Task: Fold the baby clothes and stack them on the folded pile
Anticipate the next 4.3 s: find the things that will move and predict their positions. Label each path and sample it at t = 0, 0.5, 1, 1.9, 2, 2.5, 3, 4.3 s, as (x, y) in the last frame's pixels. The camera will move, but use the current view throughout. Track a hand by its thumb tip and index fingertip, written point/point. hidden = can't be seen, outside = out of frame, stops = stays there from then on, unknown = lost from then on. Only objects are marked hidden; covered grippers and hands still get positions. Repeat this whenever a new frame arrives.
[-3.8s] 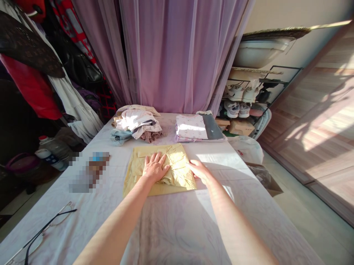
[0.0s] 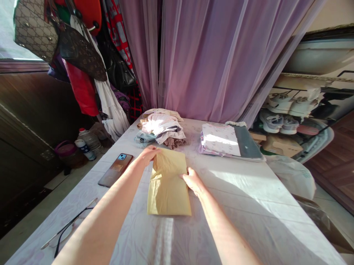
yellow baby garment: (169, 183) hidden hidden (221, 137) stops
smartphone: (116, 170) (116, 170) (116, 170) (117, 169) (116, 169) (155, 186) (188, 182) (193, 184)
left hand: (161, 151)/(158, 151) (151, 150)/(151, 148) (153, 151)/(151, 150) (127, 171)/(116, 165) (126, 171)/(116, 166) (147, 177)/(161, 174) (178, 175)/(194, 175) (185, 176)/(199, 182)

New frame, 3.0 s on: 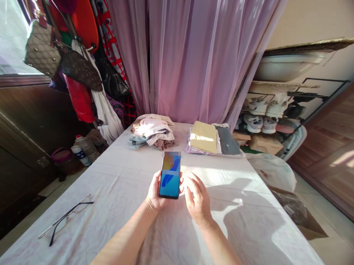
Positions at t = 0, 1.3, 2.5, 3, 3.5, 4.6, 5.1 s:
smartphone: (170, 174) (177, 177) stops
left hand: (163, 170)/(178, 170) (171, 172)/(184, 177) (169, 171)/(184, 174) (168, 171)/(183, 173) (168, 171)/(183, 174) (170, 172)/(184, 176) (170, 172)/(184, 177)
right hand: (188, 188)/(184, 178) (178, 192)/(172, 182) (188, 188)/(181, 182) (196, 184)/(189, 178) (192, 183)/(192, 174) (183, 187)/(187, 174) (180, 186)/(187, 173)

